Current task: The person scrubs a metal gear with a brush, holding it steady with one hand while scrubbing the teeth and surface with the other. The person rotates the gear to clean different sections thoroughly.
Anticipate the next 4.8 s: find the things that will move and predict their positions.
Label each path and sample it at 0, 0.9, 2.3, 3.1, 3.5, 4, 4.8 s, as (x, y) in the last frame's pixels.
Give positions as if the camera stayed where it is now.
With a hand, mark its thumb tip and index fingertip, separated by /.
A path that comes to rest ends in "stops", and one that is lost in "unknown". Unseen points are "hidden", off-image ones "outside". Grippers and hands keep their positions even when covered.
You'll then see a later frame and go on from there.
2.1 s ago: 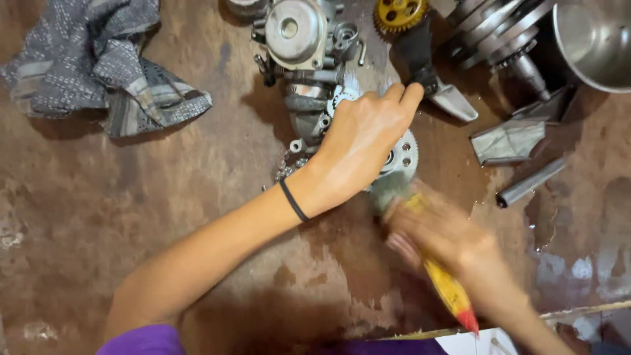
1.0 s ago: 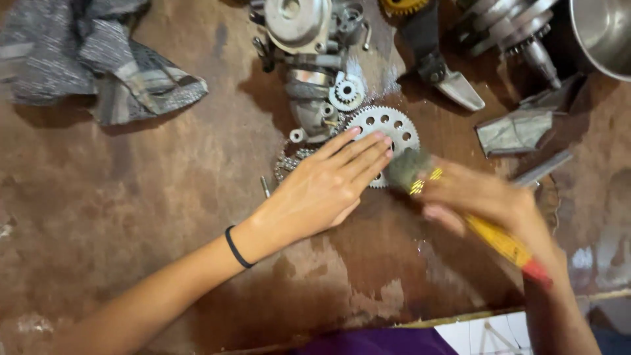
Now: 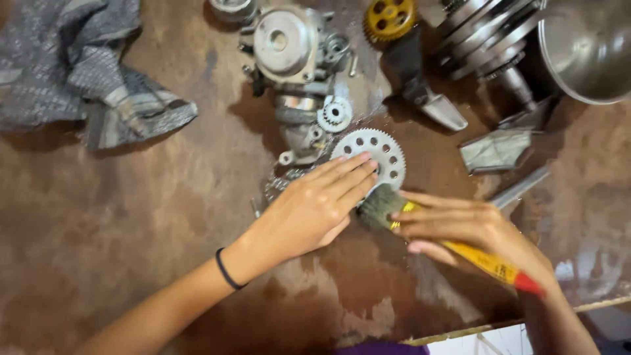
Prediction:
yellow paintbrush with red tip: (452, 244) (482, 173) (472, 218) (466, 236) (442, 275) (457, 242) (472, 235)
large silver gear with holes: (368, 166) (365, 167) (366, 175) (366, 176) (367, 184) (363, 178) (361, 181)
left hand: (341, 212)/(372, 173) (341, 215)/(369, 177) (345, 206)/(369, 186) (343, 206)/(366, 184) (347, 210)/(366, 189) (346, 203)/(368, 184) (353, 200)/(385, 183)
right hand: (417, 235)/(407, 215) (441, 203)/(424, 183) (425, 219)/(412, 208) (410, 249)/(400, 230) (423, 230)/(412, 214) (420, 222)/(414, 200) (403, 259)/(395, 244)

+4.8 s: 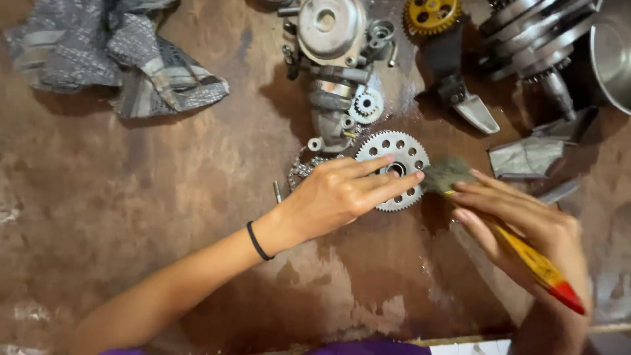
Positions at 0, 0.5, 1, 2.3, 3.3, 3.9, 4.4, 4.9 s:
yellow paintbrush with red tip: (503, 235) (466, 252) (485, 265) (446, 273) (481, 241) (460, 289) (449, 275) (453, 266)
large silver gear with holes: (392, 171) (390, 167) (394, 168) (406, 155) (406, 167) (408, 164) stops
left hand: (380, 189)/(418, 174) (378, 181)/(424, 168) (376, 187)/(410, 174) (402, 164)/(404, 160) (396, 175)/(396, 161) (396, 163)/(397, 162) (394, 159)/(392, 160) (392, 162)/(390, 161)
right hand: (426, 253)/(421, 237) (427, 242)/(425, 225) (448, 225)/(448, 208) (425, 236)/(426, 213) (441, 241)/(436, 228) (438, 244)/(436, 229) (426, 245)/(427, 222) (430, 233)/(432, 218)

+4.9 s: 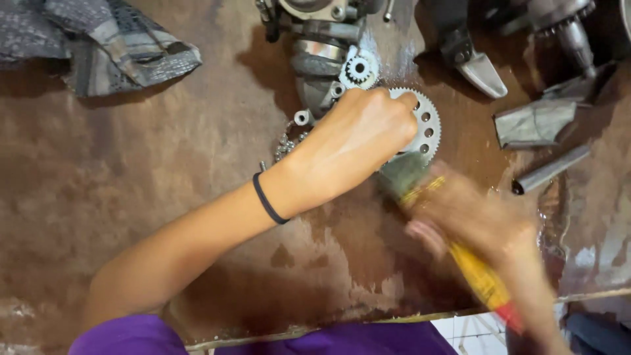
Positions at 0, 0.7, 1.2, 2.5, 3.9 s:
yellow paintbrush with red tip: (452, 243) (476, 220) (456, 233) (469, 231) (463, 235)
left hand: (385, 131)/(383, 130) (396, 132)/(385, 132) (399, 129)/(397, 121) (404, 103)/(423, 75) (416, 105)/(413, 106)
right hand: (427, 208)/(429, 191) (424, 207)/(428, 185) (421, 207)/(422, 189) (434, 192)/(441, 172) (429, 192)/(432, 176)

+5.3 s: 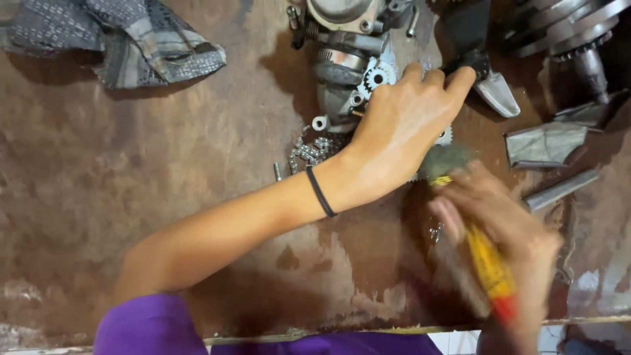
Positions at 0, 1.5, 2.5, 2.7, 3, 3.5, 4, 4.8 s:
yellow paintbrush with red tip: (473, 234) (443, 267) (485, 246) (463, 272) (454, 269) (493, 229) (466, 249) (467, 254)
large silver gear with holes: (412, 136) (407, 135) (405, 146) (409, 147) (403, 149) stops
left hand: (422, 108)/(448, 73) (417, 114)/(430, 89) (422, 126)/(426, 111) (425, 123)/(430, 110) (421, 134)/(417, 136) (421, 131)/(417, 135) (421, 132)/(416, 137) (419, 136)/(418, 137)
right hand: (448, 190)/(456, 180) (426, 213)/(432, 197) (438, 227)/(435, 211) (434, 233)/(431, 217) (429, 239)/(427, 223) (439, 225)/(442, 204) (422, 237)/(429, 216) (426, 229)/(434, 211)

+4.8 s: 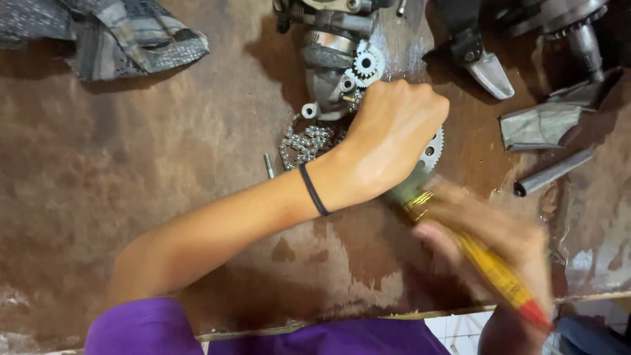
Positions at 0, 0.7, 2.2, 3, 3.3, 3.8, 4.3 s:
yellow paintbrush with red tip: (467, 245) (515, 177) (460, 249) (488, 221) (495, 219) (484, 235) (463, 248)
large silver gear with holes: (402, 140) (406, 145) (406, 139) (409, 137) (414, 139) (412, 139) (414, 133)
left hand: (418, 124)/(417, 126) (419, 123)/(418, 126) (418, 119)/(416, 124) (411, 128)/(416, 128) (416, 124)/(418, 124) (404, 124)/(410, 124) (411, 121)/(409, 122)
right hand: (426, 220)/(434, 201) (474, 149)/(488, 125) (425, 214)/(432, 194) (435, 199)/(448, 184) (447, 195)/(460, 181) (419, 221)/(431, 208) (419, 223)/(429, 204)

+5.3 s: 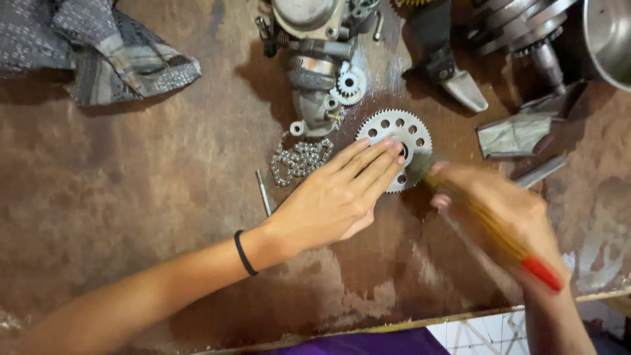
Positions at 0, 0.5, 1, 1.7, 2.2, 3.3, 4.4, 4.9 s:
yellow paintbrush with red tip: (483, 219) (512, 178) (472, 220) (512, 152) (466, 214) (512, 133) (441, 157) (435, 207)
large silver gear with holes: (394, 150) (393, 150) (390, 156) (392, 156) (391, 162) (393, 161) (385, 158) (391, 159)
left hand: (367, 206)/(398, 156) (368, 204)/(395, 156) (381, 193)/(391, 160) (373, 197)/(392, 165) (367, 198)/(390, 168) (362, 195)/(393, 173) (371, 234)/(385, 197) (374, 242)/(377, 218)
right hand: (441, 200)/(446, 170) (443, 188)/(441, 167) (456, 209)/(433, 177) (467, 177)/(465, 151) (451, 199)/(447, 176) (461, 157)/(466, 125) (401, 168)/(385, 139) (401, 201)/(385, 173)

